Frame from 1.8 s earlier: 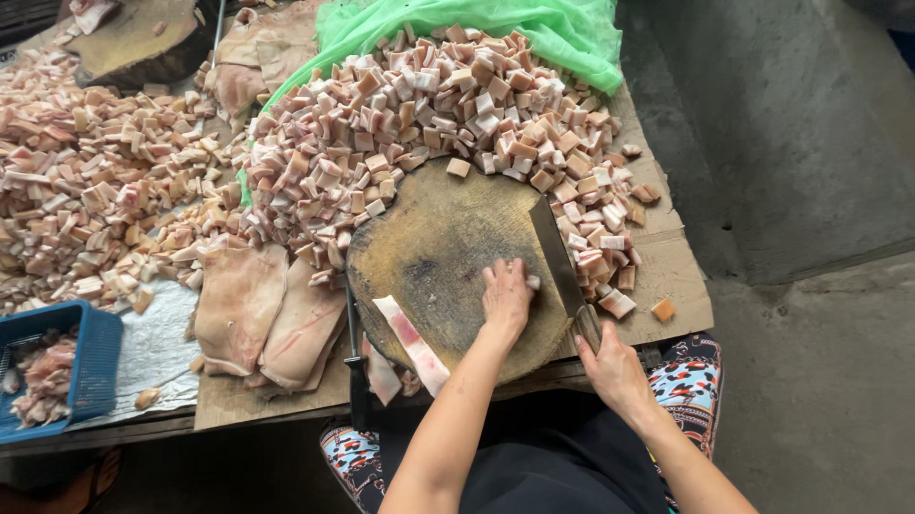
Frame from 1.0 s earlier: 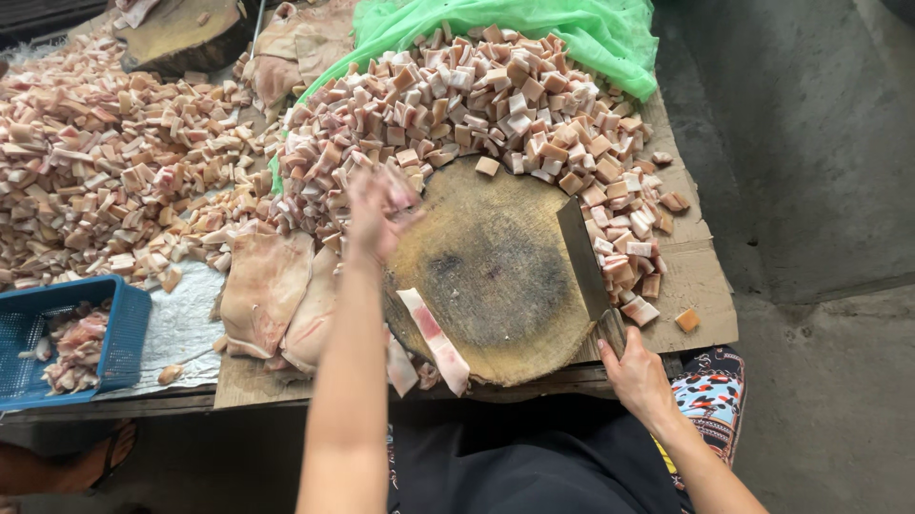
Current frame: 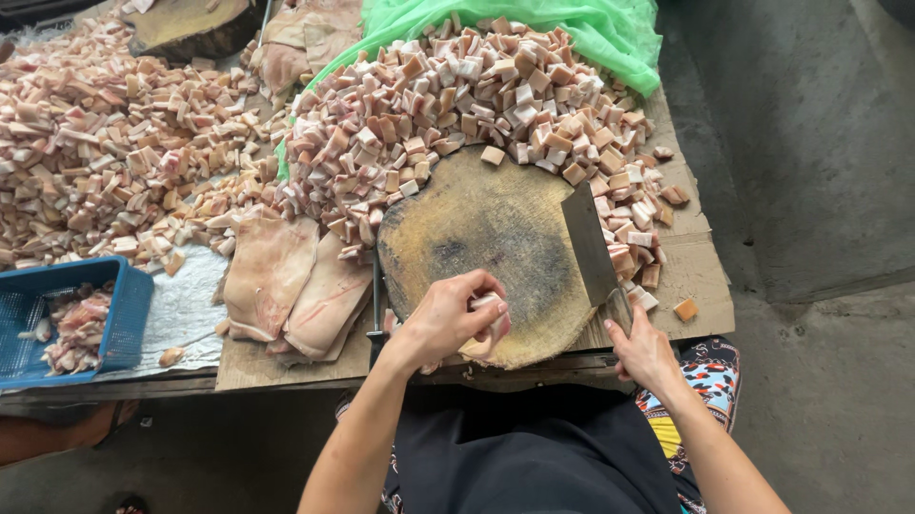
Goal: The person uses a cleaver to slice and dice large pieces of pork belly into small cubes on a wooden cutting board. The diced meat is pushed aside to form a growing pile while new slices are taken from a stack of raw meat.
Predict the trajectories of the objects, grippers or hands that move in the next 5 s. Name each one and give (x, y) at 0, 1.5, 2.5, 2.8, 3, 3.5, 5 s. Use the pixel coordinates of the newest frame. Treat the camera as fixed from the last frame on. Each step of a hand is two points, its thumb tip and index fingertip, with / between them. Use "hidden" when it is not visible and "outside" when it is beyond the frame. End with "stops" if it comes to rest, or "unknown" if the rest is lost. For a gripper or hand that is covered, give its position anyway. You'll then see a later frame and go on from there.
steel cleaver: (593, 257) (527, 259) (515, 248) (519, 248) (519, 214) (542, 262) (593, 258)
pork strip with a red patch: (486, 317) (503, 296) (507, 296) (498, 300) (502, 300) (500, 307) hidden
handful of diced pork: hidden (518, 237) (518, 237) (518, 237) (518, 237) (518, 237) (334, 146)
left hand: (496, 308)/(493, 299) (476, 313)/(468, 310) (488, 311)/(481, 305) (486, 308)/(484, 302) (482, 304)/(482, 298) (505, 316)/(494, 304) (317, 189)/(327, 184)
right hand: (608, 321)/(628, 308) (558, 324)/(575, 313) (542, 330)/(561, 323) (555, 325)/(567, 321) (551, 327)/(566, 324) (569, 328)/(575, 334) (608, 328)/(629, 325)

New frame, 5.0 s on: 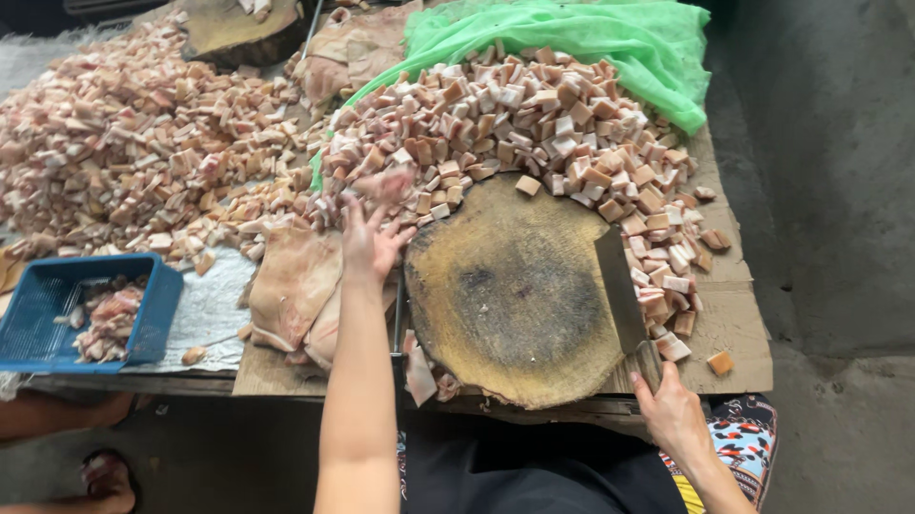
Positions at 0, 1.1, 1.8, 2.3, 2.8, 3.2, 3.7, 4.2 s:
steel cleaver: (623, 300) (601, 305) (595, 305) (668, 300) (531, 305) (494, 281) (466, 230) (474, 308)
large pork belly slab: (293, 286) (291, 274) (301, 303) (519, 310) (536, 306) (540, 308) (523, 312) (531, 310)
left hand: (350, 207)/(360, 202) (297, 310)/(289, 301) (293, 266)/(300, 257) (437, 280)/(442, 283) (452, 304)/(446, 285) (477, 337)/(463, 330) (439, 343)/(421, 328) (471, 335)/(453, 324)
right hand: (635, 376)/(656, 373) (613, 376)/(632, 376) (607, 376)/(626, 377) (675, 381)/(684, 391) (562, 373)/(577, 363) (528, 365)/(540, 362) (517, 345)/(530, 342) (506, 373)/(525, 366)

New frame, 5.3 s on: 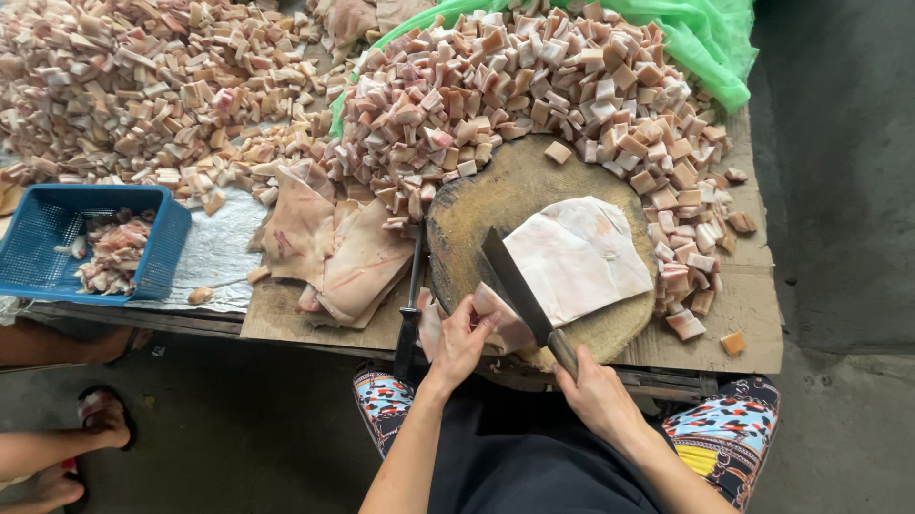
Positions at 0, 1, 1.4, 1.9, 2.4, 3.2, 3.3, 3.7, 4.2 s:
steel cleaver: (523, 296) (519, 253) (540, 224) (545, 296) (552, 282) (557, 250) (560, 251) (551, 203) (623, 231)
large pork belly slab: (575, 263) (579, 259) (604, 251) (604, 251) (604, 251) (595, 271) (598, 277) (610, 274) (610, 274)
white pork strip: (500, 317) (497, 268) stops
white pork strip: hidden hidden (541, 282) (532, 296) (492, 287) (498, 274) stops
left hand: (496, 314)/(489, 307) (505, 266)/(490, 255) (530, 265)/(507, 239) (507, 281)/(506, 274) (460, 258)/(451, 241) (529, 256)/(512, 241) (537, 260)/(521, 246) (544, 265)/(539, 247) (539, 277)/(544, 260)
right hand: (556, 364)/(573, 358) (546, 315)/(564, 313) (555, 284)/(565, 294) (568, 365)/(586, 357) (581, 349)/(592, 346) (568, 314)/(585, 317) (574, 318)/(589, 324) (563, 265)/(576, 271) (620, 344)/(635, 338)

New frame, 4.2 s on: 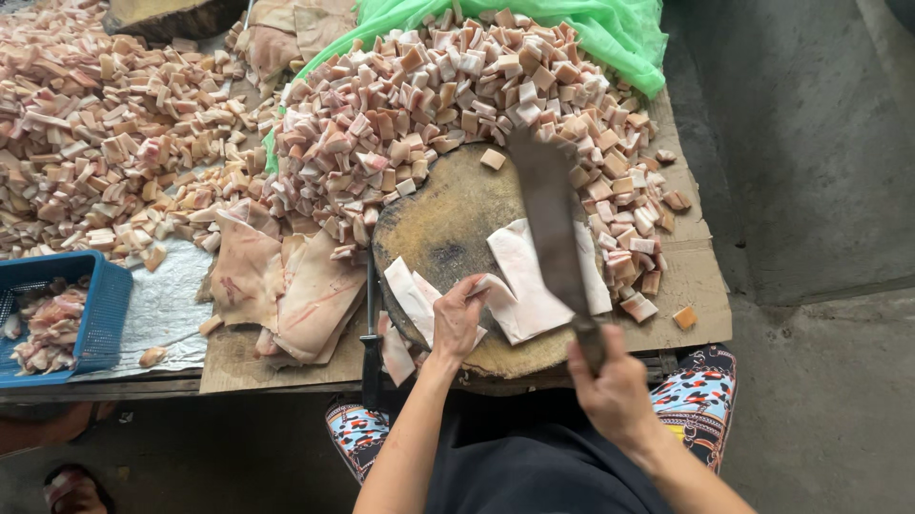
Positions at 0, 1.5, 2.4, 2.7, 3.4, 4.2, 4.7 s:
steel cleaver: (553, 236) (508, 230) (598, 179) (529, 282) (597, 121) (490, 206) (566, 258)
large pork belly slab: (550, 278) (549, 269) (548, 260) (548, 260) (548, 260) (535, 286) (535, 293)
white pork strip: (505, 307) (421, 306) stops
white pork strip: hidden hidden (511, 283) (514, 295) (432, 311) stops
left hand: (484, 290)/(487, 273) (499, 255)/(485, 238) (486, 260)/(488, 248) (488, 275)/(491, 267) (392, 263)/(375, 237) (499, 271)/(478, 255) (504, 277)/(487, 256)
right hand: (566, 348)/(581, 338) (525, 289)/(545, 284) (606, 318)/(613, 310) (556, 347)/(573, 338) (585, 258)/(599, 259) (508, 260)/(524, 262) (582, 340)/(592, 340)

